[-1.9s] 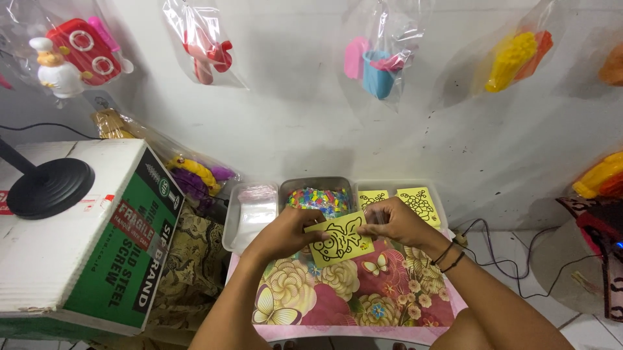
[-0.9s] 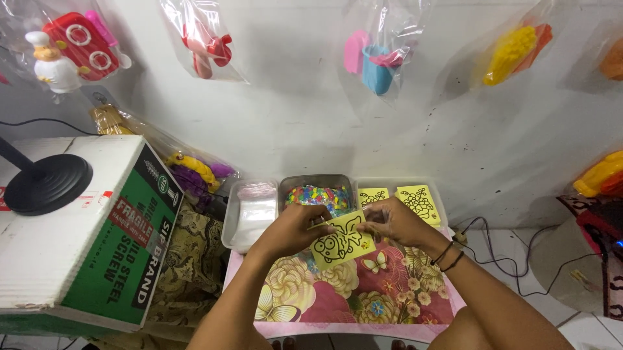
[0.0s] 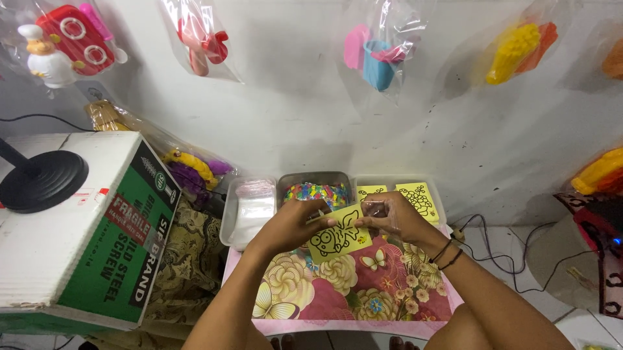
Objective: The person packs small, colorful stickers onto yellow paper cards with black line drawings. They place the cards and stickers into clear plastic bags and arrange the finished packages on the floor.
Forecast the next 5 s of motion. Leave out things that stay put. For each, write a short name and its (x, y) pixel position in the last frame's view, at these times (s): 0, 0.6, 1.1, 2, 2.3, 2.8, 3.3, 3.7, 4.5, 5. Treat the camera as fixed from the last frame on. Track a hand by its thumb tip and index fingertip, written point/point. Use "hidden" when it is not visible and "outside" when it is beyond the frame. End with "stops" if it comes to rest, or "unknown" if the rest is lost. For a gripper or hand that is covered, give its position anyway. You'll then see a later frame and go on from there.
yellow card with fish drawing: (338, 233) (297, 213) (296, 217) (292, 218) (287, 213) (290, 216) (290, 217) (289, 217) (292, 222) (300, 224)
small clear plastic bag: (348, 229) (308, 209) (305, 213) (301, 214) (297, 210) (300, 213) (301, 214) (301, 214) (303, 217) (311, 220)
left hand: (330, 223)/(329, 218) (289, 206)/(288, 198) (287, 210)/(285, 203) (285, 209)/(283, 207) (278, 206)/(277, 200) (281, 210)/(280, 204) (282, 210)/(282, 202) (282, 211)/(282, 201) (283, 214)/(283, 209) (291, 215)/(291, 212)
right hand: (357, 224)/(366, 222) (360, 212)/(356, 209) (324, 249)/(328, 246) (320, 240)/(318, 244) (315, 242)/(318, 242) (350, 240)/(349, 239) (354, 242)/(353, 243) (349, 242)/(351, 243) (364, 210)/(359, 203) (360, 211)/(359, 205)

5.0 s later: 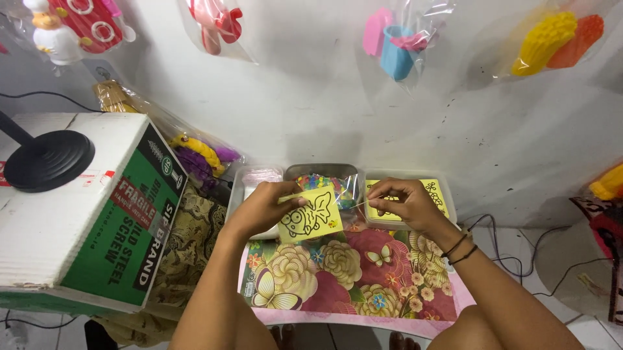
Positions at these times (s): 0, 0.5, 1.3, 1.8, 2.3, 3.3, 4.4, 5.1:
yellow card with fish drawing: (310, 214) (314, 220) (326, 220) (324, 219) (324, 221) (322, 207) (299, 195) (302, 208)
small clear plastic bag: (321, 211) (325, 217) (337, 217) (336, 215) (337, 217) (331, 202) (308, 188) (314, 203)
left hand: (302, 205)/(301, 202) (307, 209)/(305, 207) (319, 205)/(318, 207) (317, 203)/(316, 207) (319, 205)/(316, 208) (314, 194)/(308, 198) (286, 183)/(285, 186) (293, 194)/(292, 192)
right hand: (372, 203)/(371, 198) (372, 205)/(370, 199) (362, 222)/(358, 215) (359, 226)/(355, 217) (360, 230)/(357, 216) (386, 182)/(351, 208) (363, 212)/(358, 202) (348, 224)/(347, 223)

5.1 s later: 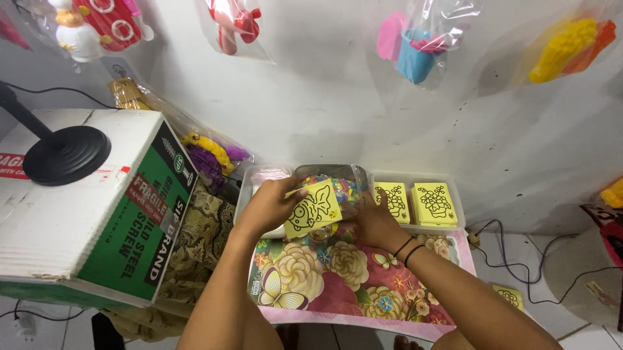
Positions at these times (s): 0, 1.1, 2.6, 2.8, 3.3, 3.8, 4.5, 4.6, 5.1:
yellow card with fish drawing: (311, 208) (314, 207) (313, 208) (315, 209) (315, 214) (317, 220) (323, 223) (327, 227) (337, 234)
small clear plastic bag: (323, 203) (324, 203) (324, 204) (325, 206) (325, 211) (329, 217) (335, 221) (338, 224) (348, 233)
bunch of small colorful stickers: hidden hidden hidden hidden (386, 210) (376, 217) (369, 220) (365, 221) (358, 226)
left hand: (303, 193)/(301, 192) (304, 193)/(302, 192) (305, 195)/(303, 191) (306, 195)/(305, 189) (307, 199)/(306, 198) (311, 203)/(310, 205) (317, 206)/(314, 210) (321, 208)/(319, 213) (335, 218)/(336, 220)
right hand: (355, 226)/(355, 224) (351, 228)/(348, 208) (372, 223)/(373, 218) (368, 235)/(363, 221) (375, 211)/(367, 196) (378, 212)/(371, 182) (374, 218)/(377, 172) (372, 221)/(375, 173) (364, 224)/(363, 190)

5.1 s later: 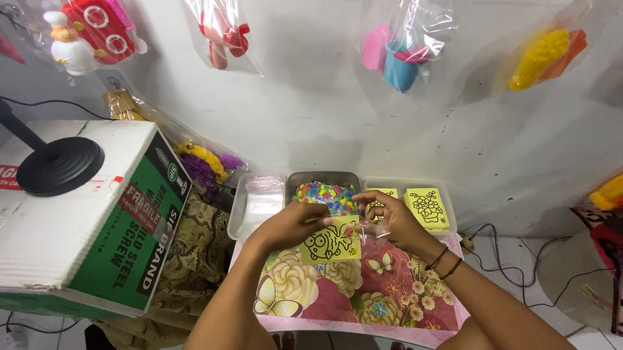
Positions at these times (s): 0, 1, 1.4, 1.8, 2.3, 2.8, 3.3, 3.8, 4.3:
yellow card with fish drawing: (330, 239) (339, 243) (342, 243) (347, 237) (338, 204) (340, 216) (338, 220) (339, 224) (340, 228)
small clear plastic bag: (342, 237) (347, 241) (349, 241) (355, 234) (340, 194) (339, 205) (339, 208) (342, 214) (343, 220)
bunch of small colorful stickers: (351, 230) (344, 236) (344, 235) (340, 230) (329, 211) (333, 236) (332, 239) (333, 242) (329, 247)
left hand: (327, 223)/(329, 225) (331, 238)/(332, 230) (332, 241)/(332, 231) (339, 234)/(336, 223) (328, 210)/(329, 196) (357, 215)/(344, 197) (355, 217)/(343, 199) (355, 221)/(347, 201) (354, 226)/(349, 203)
right hand: (357, 229)/(356, 195) (354, 234)/(358, 234) (353, 236)/(354, 233) (360, 218)/(358, 213) (368, 205)/(362, 196) (365, 212)/(358, 213) (363, 221)/(357, 216) (364, 219)/(362, 206) (366, 219)/(365, 208)

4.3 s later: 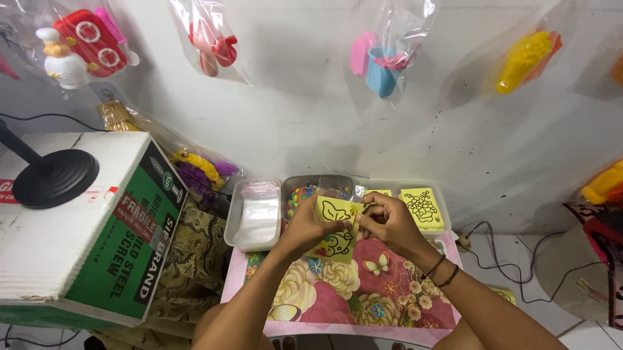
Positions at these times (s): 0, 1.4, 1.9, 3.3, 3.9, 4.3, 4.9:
yellow card with fish drawing: (334, 228) (328, 250) (328, 250) (340, 233) (348, 231) (347, 233) (348, 224)
small clear plastic bag: (337, 221) (333, 244) (334, 244) (340, 229) (348, 224) (346, 226) (347, 217)
bunch of small colorful stickers: (323, 248) hidden hidden (333, 242) (341, 240) (340, 242) (339, 231)
left hand: (347, 226)/(342, 204) (336, 255)/(343, 216) (337, 257)/(342, 216) (337, 224)/(339, 202) (329, 211)/(321, 177) (332, 216)/(326, 180) (326, 206)/(326, 193)
right hand: (359, 219)/(358, 209) (356, 248)/(348, 187) (356, 250)/(348, 190) (368, 212)/(386, 158) (374, 212)/(388, 160) (372, 214)/(383, 162) (373, 206)/(363, 192)

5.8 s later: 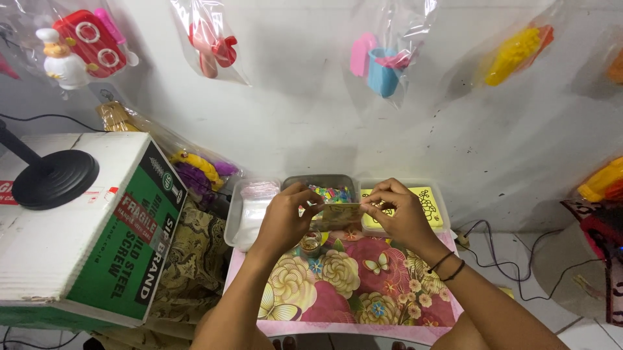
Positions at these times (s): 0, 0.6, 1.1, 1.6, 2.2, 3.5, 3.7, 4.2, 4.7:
yellow card with fish drawing: (340, 215) (349, 239) (345, 245) (339, 232) (340, 244) (335, 239) (337, 240) (341, 227) (341, 236)
small clear plastic bag: (340, 212) (349, 237) (345, 243) (339, 231) (340, 243) (335, 238) (337, 239) (341, 226) (341, 235)
bunch of small colorful stickers: (339, 236) (343, 249) (339, 256) (334, 244) (340, 259) (335, 257) (334, 253) (333, 238) (333, 245)
left hand: (318, 209)/(322, 205) (323, 208)/(322, 198) (333, 232)/(341, 207) (321, 220)/(326, 199) (338, 236)/(338, 188) (333, 232)/(334, 191) (334, 232)/(334, 189) (320, 212)/(325, 186) (322, 227)/(328, 193)
right hand: (365, 206)/(364, 201) (367, 210)/(362, 211) (361, 212)/(353, 212) (359, 226)/(351, 187) (355, 231)/(346, 190) (353, 240)/(341, 195) (352, 231)/(346, 189) (359, 217)/(357, 184) (363, 215)/(357, 186)

